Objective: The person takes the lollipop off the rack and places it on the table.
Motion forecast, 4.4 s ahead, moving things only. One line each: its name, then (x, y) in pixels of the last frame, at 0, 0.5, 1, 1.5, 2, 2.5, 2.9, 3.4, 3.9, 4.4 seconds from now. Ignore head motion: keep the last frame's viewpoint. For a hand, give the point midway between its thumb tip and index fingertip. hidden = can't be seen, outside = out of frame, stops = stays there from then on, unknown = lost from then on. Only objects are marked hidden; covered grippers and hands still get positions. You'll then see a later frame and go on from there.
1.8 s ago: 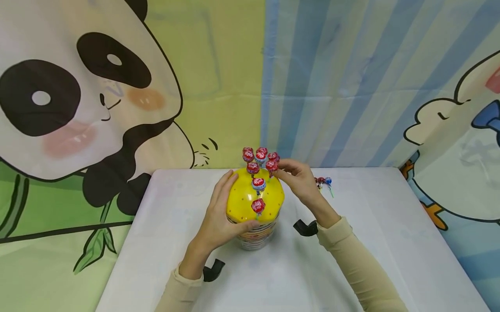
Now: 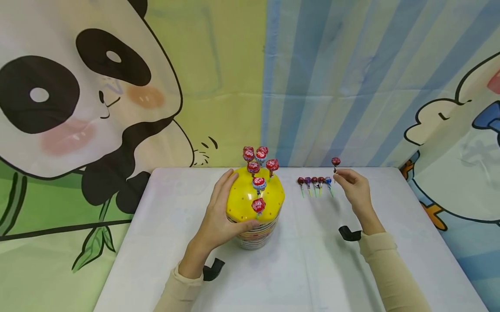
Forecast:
dark red lollipop: (336, 162) (341, 172) (336, 178) stops
red lollipop: (272, 166) (272, 166) (272, 166) (272, 166) (272, 166) (272, 166) (272, 166) (270, 166) (271, 165) (294, 159)
right hand: (334, 174) (341, 183) (340, 187) (338, 188) (338, 183) (307, 178) (283, 177) (269, 177) (269, 175) (290, 173)

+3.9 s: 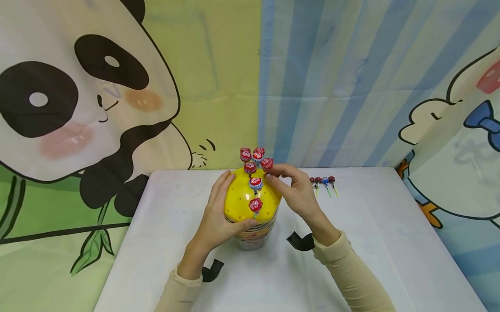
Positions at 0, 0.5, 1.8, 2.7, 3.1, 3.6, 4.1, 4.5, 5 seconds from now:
red lollipop: (267, 165) (290, 159) (342, 171) (338, 179) stops
right hand: (266, 175) (287, 173) (342, 180) (342, 187) (343, 185) (326, 173) (282, 197) (257, 214) (253, 216)

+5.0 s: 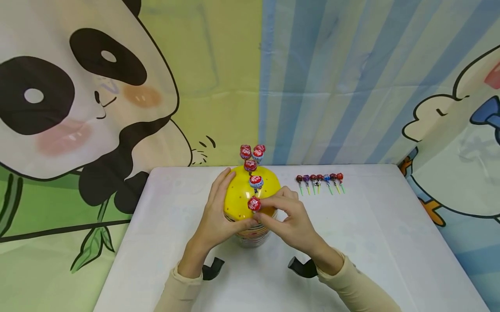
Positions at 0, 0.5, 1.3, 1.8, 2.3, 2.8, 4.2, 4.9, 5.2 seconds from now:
red lollipop: (254, 205) (272, 187) (305, 180) (305, 193) (305, 197) (304, 197) hidden hidden hidden
blue lollipop: (256, 182) (256, 182) (256, 182) (256, 182) (256, 182) (256, 182) (256, 182) (262, 179) (284, 170)
right hand: (254, 215) (270, 198) (303, 188) (306, 200) (306, 205) (305, 205) (258, 195) (259, 191) (279, 184)

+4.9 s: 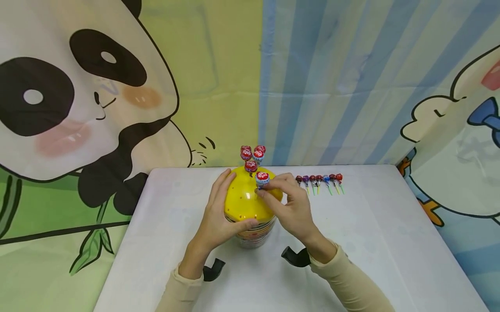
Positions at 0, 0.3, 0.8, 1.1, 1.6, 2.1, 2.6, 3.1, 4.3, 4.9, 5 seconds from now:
blue lollipop: (263, 179) (284, 171) (311, 173) (316, 181) (314, 192) (312, 197) (311, 198) (310, 198) hidden hidden hidden
blue lollipop: (259, 155) (259, 155) (259, 155) (259, 155) (259, 155) (259, 155) (259, 155) (259, 155) (258, 155) (283, 149) (289, 151)
right hand: (259, 192) (279, 185) (308, 186) (314, 190) (315, 202) (314, 206) (313, 207) (314, 206) (257, 168) (275, 164) (282, 166)

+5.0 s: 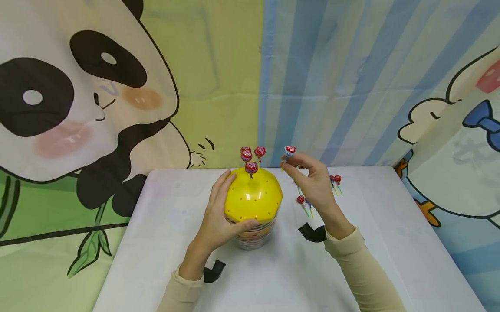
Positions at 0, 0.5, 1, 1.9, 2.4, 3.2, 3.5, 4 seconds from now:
blue lollipop: (289, 152) (313, 164) (325, 183) (318, 198) stops
right hand: (282, 167) (310, 176) (323, 193) (320, 208) (318, 208) (303, 186) (281, 177) (252, 177)

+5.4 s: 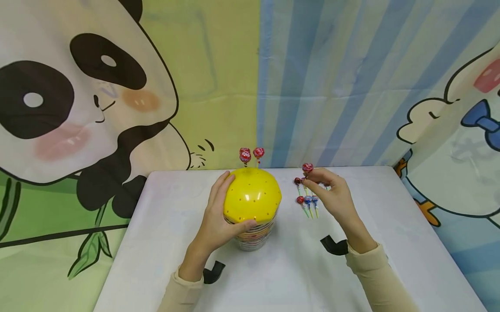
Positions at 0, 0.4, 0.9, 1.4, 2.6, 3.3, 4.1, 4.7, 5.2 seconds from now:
dark red lollipop: (307, 169) (325, 182) (326, 195) (322, 198) (322, 199) (321, 200) hidden hidden hidden
red lollipop: (259, 153) (259, 153) (259, 153) (259, 153) (259, 153) (259, 153) (258, 152) (258, 148) (284, 151)
right hand: (303, 180) (323, 192) (327, 204) (324, 207) (322, 207) (313, 188) (257, 164) (257, 160) (281, 163)

